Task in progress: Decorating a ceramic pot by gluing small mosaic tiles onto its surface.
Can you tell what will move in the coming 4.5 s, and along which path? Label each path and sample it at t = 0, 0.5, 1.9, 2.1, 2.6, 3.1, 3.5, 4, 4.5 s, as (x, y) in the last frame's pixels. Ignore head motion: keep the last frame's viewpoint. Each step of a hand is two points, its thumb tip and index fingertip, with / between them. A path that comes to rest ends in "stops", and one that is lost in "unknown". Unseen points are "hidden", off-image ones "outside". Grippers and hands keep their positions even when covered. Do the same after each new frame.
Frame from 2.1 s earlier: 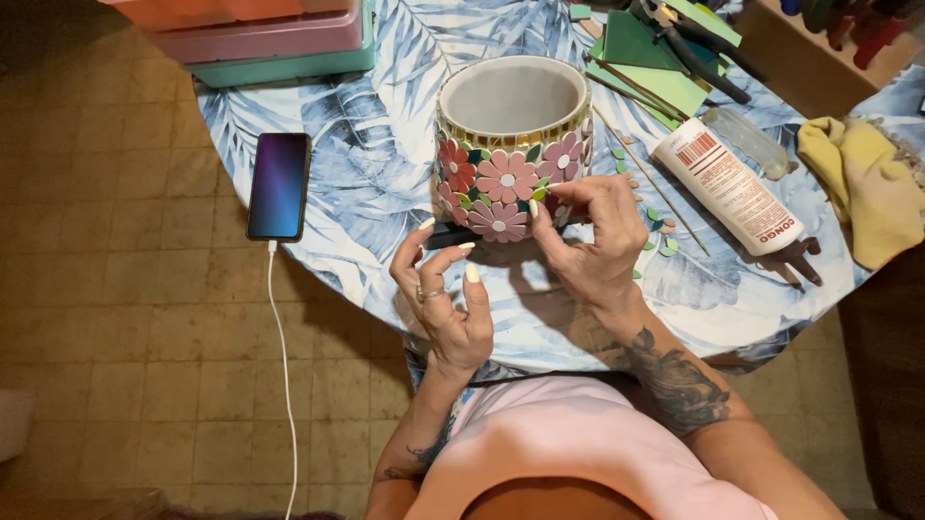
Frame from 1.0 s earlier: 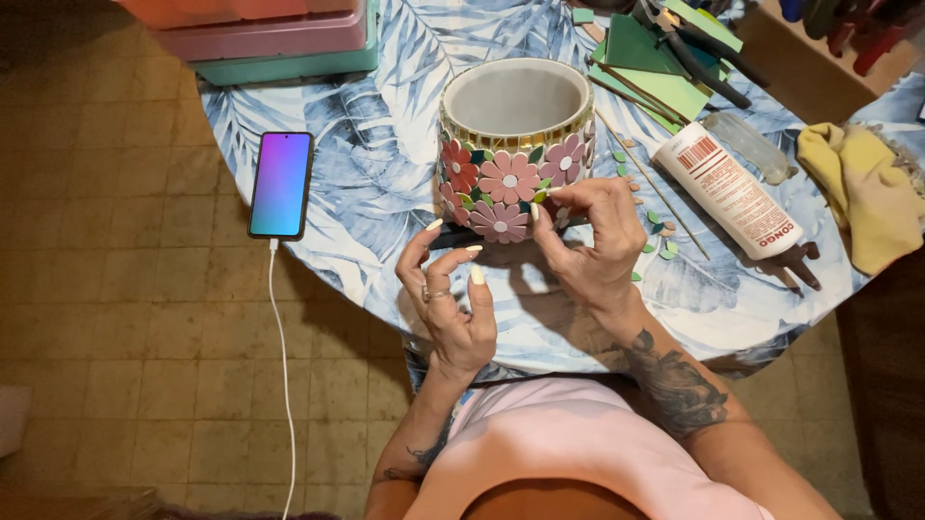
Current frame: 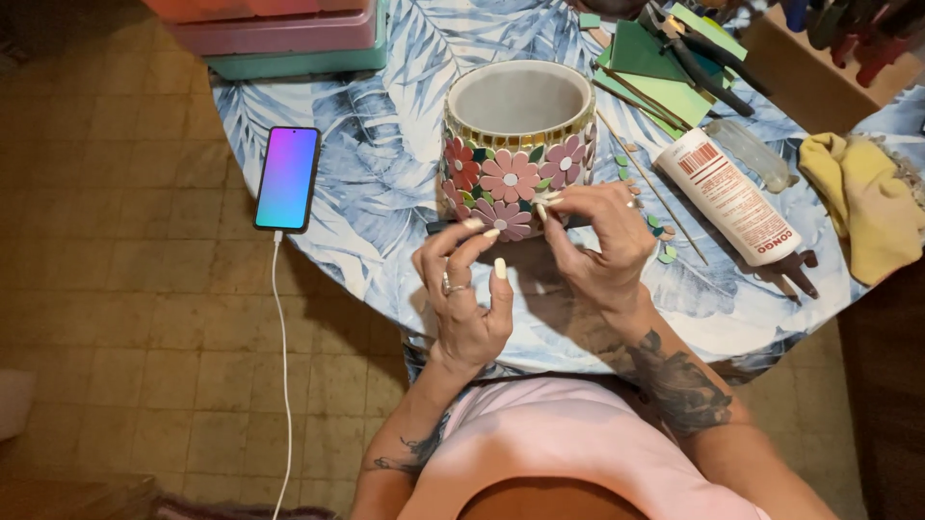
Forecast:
white glue bottle: (730, 198) (730, 198) (898, 203) (910, 216) (893, 241) (880, 249) (875, 251) (872, 253) (886, 221)
lime green leaf tile: (545, 202) (616, 317) (652, 287) (656, 286) (662, 280) (660, 284) stops
left hand: (501, 268)/(494, 238) (604, 318)/(606, 310) (646, 287)/(631, 282) (651, 289)/(647, 262) (655, 289)/(647, 277) (651, 291)/(639, 280) (650, 294)/(631, 270) stops
right hand: (547, 205)/(550, 210) (627, 324)/(630, 316) (855, 263)/(864, 180) (877, 270)/(893, 184) (825, 290)/(892, 206) (801, 291)/(888, 219) (795, 292)/(888, 218) (791, 294)/(888, 226) (825, 279)/(923, 210)

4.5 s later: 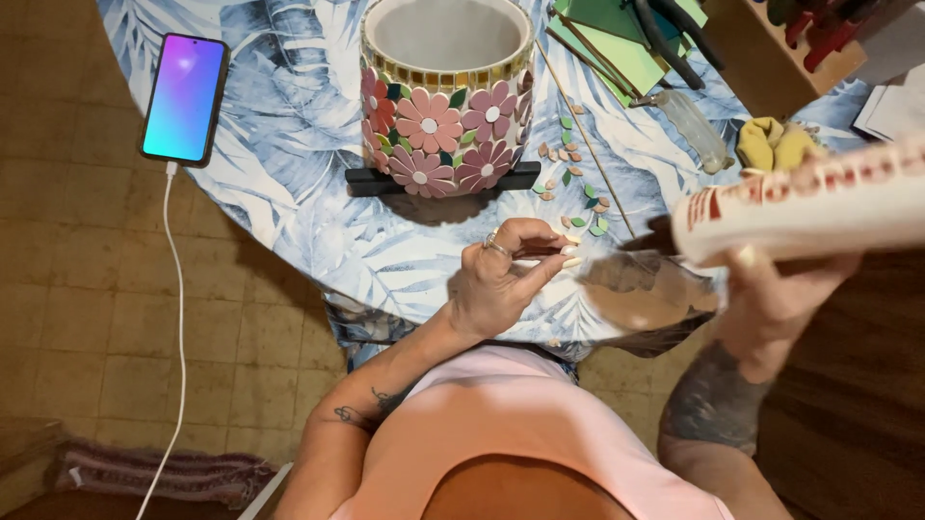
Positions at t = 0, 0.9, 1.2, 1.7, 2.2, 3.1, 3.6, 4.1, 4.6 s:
white glue bottle: (802, 205) (692, 170) stops
lime green leaf tile: (572, 253) (535, 246) (503, 230) (474, 223) (525, 178) (531, 173) (533, 178) (519, 175) (464, 141)
left hand: (565, 257)/(551, 241) (530, 241)/(525, 243) (494, 223)/(496, 227) (464, 213)/(467, 216) (456, 162)/(429, 113) (468, 145)/(457, 64) (464, 134)/(466, 68) (457, 129)/(464, 67) (443, 109)/(459, 72)
right hand: (737, 259)/(837, 197) (545, 251)/(546, 251) (510, 244)/(511, 238) (493, 234)/(496, 238) (533, 184)/(536, 182) (543, 173)/(545, 177) (543, 179)/(546, 183) (528, 176)/(529, 181) (482, 163)/(480, 154)

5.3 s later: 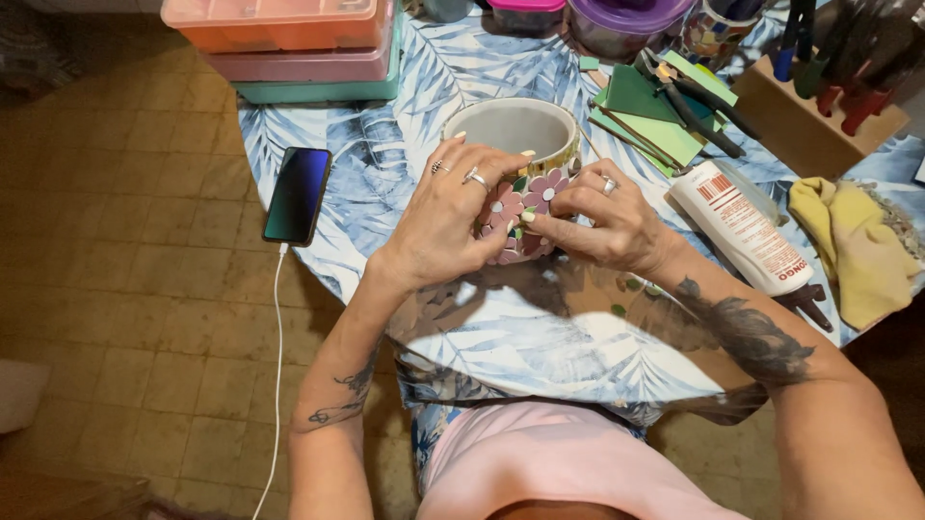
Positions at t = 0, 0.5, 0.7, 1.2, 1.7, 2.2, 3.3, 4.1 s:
right hand: (542, 231)/(538, 223) (542, 240)/(540, 236) (543, 241)/(538, 234) (540, 237)/(536, 226) (541, 232)/(539, 220) (536, 249)/(528, 223) (558, 230)/(548, 225) (545, 247)/(532, 220)

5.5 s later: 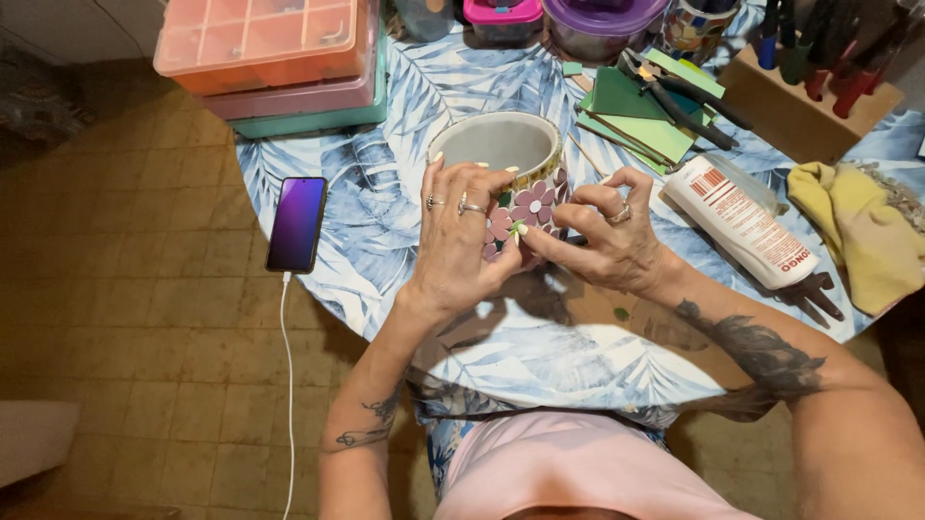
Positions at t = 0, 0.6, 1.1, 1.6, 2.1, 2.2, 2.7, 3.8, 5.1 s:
white glue bottle: (743, 224) (743, 224) (743, 224) (743, 224) (743, 224) (743, 224) (743, 224) (743, 224) (570, 47)
left hand: (513, 242)/(513, 177) (513, 228)/(507, 167) (490, 201)/(487, 176) (458, 212)/(437, 160) (433, 278)/(412, 244) (437, 280)/(412, 246) (492, 298)/(434, 250) (518, 291)/(451, 235) (433, 293)/(421, 252)
right hand: (533, 239)/(530, 233) (547, 266)/(533, 245) (537, 267)/(522, 235) (580, 248)/(570, 222) (580, 254)/(586, 241) (582, 256)/(586, 241) (588, 251)/(590, 233) (529, 299)/(519, 260) (584, 94)/(587, 51)

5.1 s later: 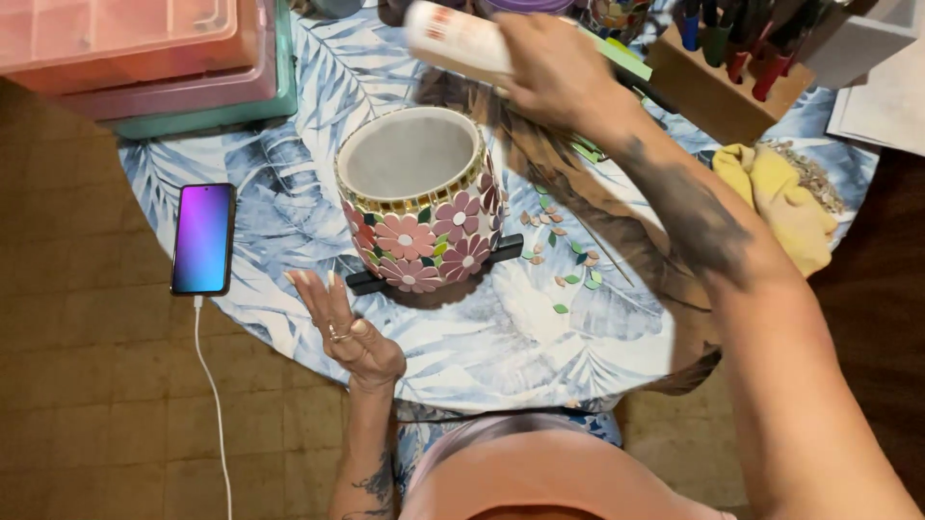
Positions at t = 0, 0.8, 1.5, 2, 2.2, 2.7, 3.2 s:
white glue bottle: (477, 43) (425, 75) stops
thin wooden stick: hidden (553, 182) (563, 146) (552, 146) stops
left hand: (353, 323)/(335, 279) (360, 343)/(376, 337) (374, 341)/(389, 356) (481, 345)/(485, 357) (492, 350)/(489, 370) (497, 352)/(481, 380) (510, 358)/(509, 358)
right hand: (506, 84)/(504, 36) (582, 216)/(602, 203) (593, 168)/(603, 160) (581, 286)/(576, 276) (579, 290)/(580, 281) (647, 255)/(652, 246) (616, 246)/(610, 230)

